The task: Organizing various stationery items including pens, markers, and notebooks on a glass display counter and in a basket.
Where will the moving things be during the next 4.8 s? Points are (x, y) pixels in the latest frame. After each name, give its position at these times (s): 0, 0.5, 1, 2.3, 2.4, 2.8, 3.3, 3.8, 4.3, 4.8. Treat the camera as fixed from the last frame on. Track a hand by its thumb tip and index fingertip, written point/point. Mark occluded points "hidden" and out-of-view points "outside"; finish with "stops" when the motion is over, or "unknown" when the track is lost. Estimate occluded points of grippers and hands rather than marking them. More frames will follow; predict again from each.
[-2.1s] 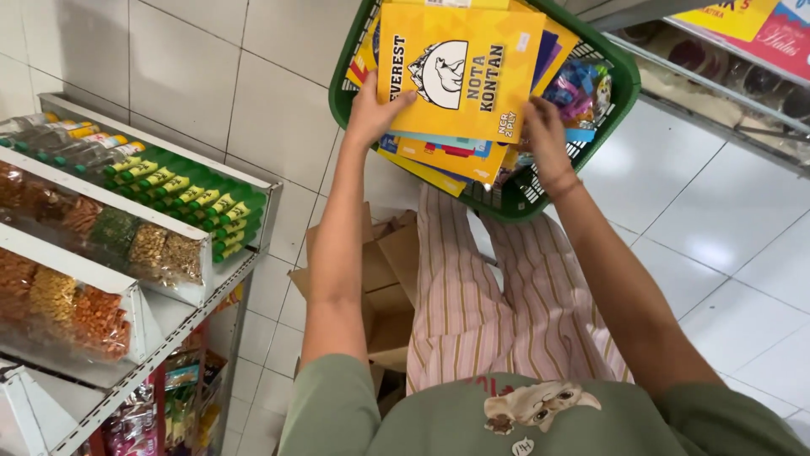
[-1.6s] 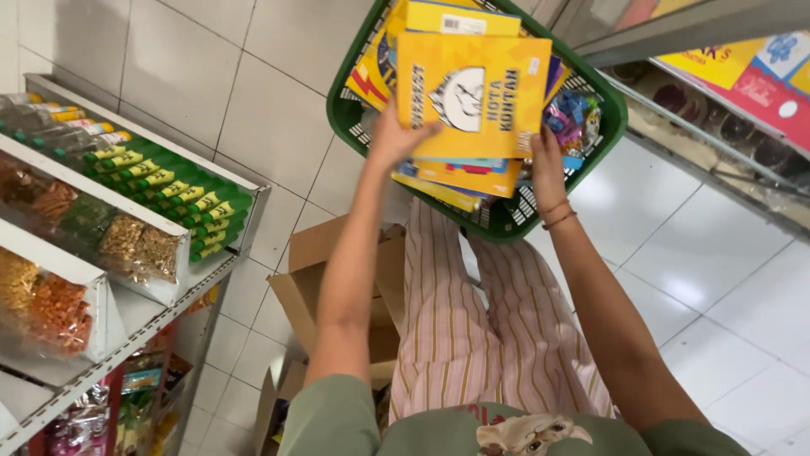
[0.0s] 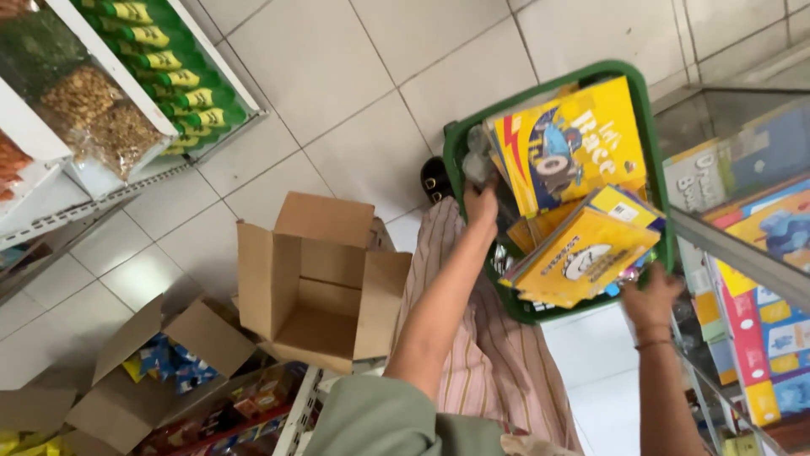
yellow Everest Nota Kontan receipt book: (585, 260) (585, 260) (585, 260) (585, 260) (585, 260) (585, 260) (585, 260) (513, 268) (513, 264) (511, 262)
stack of small colorful notebooks: (605, 213) (605, 213) (605, 213) (605, 213) (605, 213) (605, 213) (605, 213) (533, 225) (544, 230) (548, 228)
stack of yellow Let's Race books: (570, 146) (536, 120) (528, 129) (531, 132) (534, 138) (534, 137) (515, 148) (535, 152) (527, 145) (527, 145)
clear plastic case with red label: (477, 155) (477, 155) (477, 155) (507, 139) (511, 141) (501, 122) (472, 106) (455, 111) stops
slim clear plastic case: hidden (466, 170) (483, 160) (470, 169) (465, 174) (455, 158) (450, 123) (437, 130) (434, 149) (434, 149)
left hand: (494, 171)/(479, 168) (473, 173)/(458, 162) (465, 193)/(453, 168) (475, 136)/(451, 115) (474, 142)/(462, 122) (462, 117)/(450, 107) (446, 128)/(437, 97) (517, 152)/(511, 122) (599, 219)/(598, 191) (582, 233)/(601, 188)
right hand: (625, 279)/(654, 260) (508, 117)/(507, 76) (504, 152)/(493, 83) (511, 166)/(484, 106) (511, 166)/(482, 109) (500, 161)/(477, 89) (489, 148)/(479, 62) (577, 257)/(605, 251) (540, 261)/(569, 272) (543, 257)/(562, 276)

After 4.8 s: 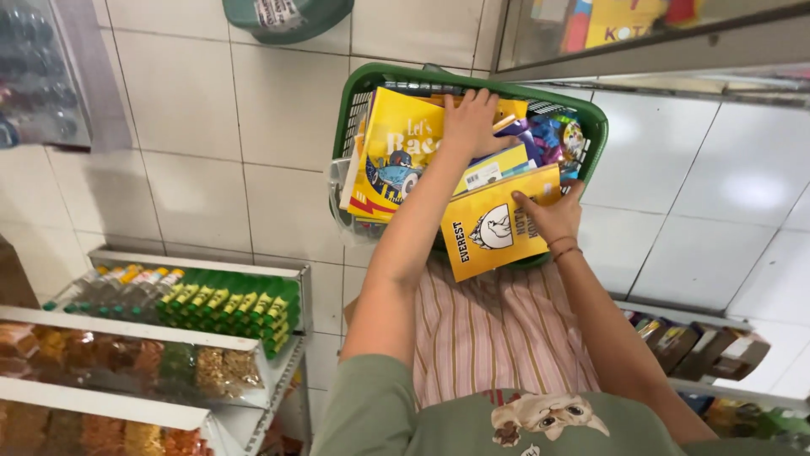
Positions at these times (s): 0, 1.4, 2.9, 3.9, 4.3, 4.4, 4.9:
yellow Everest Nota Kontan receipt book: (501, 224) (485, 224) (485, 175) (480, 183) (529, 182) stops
stack of small colorful notebooks: (500, 166) (498, 178) (567, 168) (678, 211) (696, 196) stops
left hand: (517, 145)/(491, 96) (461, 189)/(437, 130) (423, 169)/(410, 142) (409, 200)/(399, 126) (541, 198)/(544, 190) (541, 193)/(543, 185) (549, 189)/(555, 184)
right hand: (517, 193)/(564, 182) (551, 198)/(561, 187) (503, 212)/(511, 202) (508, 207)/(520, 200) (481, 208)/(520, 199) (481, 209)/(517, 203) (520, 223)/(547, 212)

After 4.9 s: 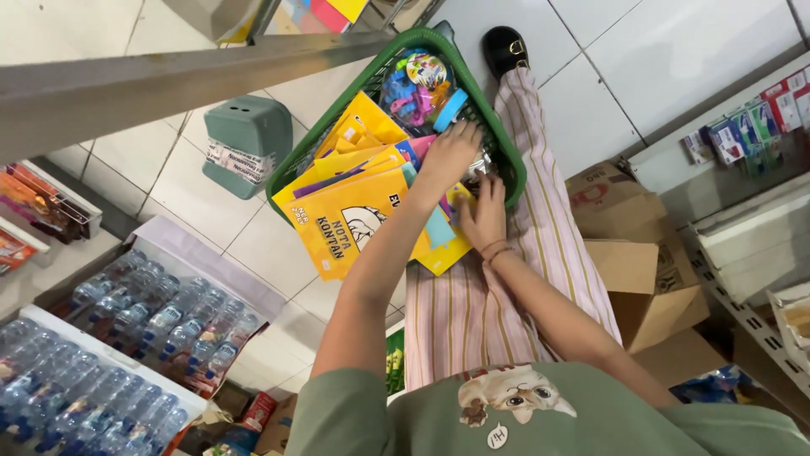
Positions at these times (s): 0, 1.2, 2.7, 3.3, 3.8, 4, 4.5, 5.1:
clear jar of colorful items with blue slotted lid: (423, 92) (423, 92) (428, 110) (438, 124) (474, 127) (560, 37) hidden hidden
small white paper slip: hidden hidden hidden hidden (527, 192) (525, 172) (511, 74) hidden
left hand: (470, 145)/(473, 134) (473, 178)/(480, 150) (460, 142)/(419, 82) (452, 142)/(405, 104) (510, 176)/(413, 103) (602, 144)/outside outside unknown
right hand: (456, 202)/(475, 171) (489, 146)/(476, 155) (474, 146)/(470, 151) (469, 157)/(477, 113) (492, 156)/(481, 112) (544, 107)/(577, 37) outside unknown

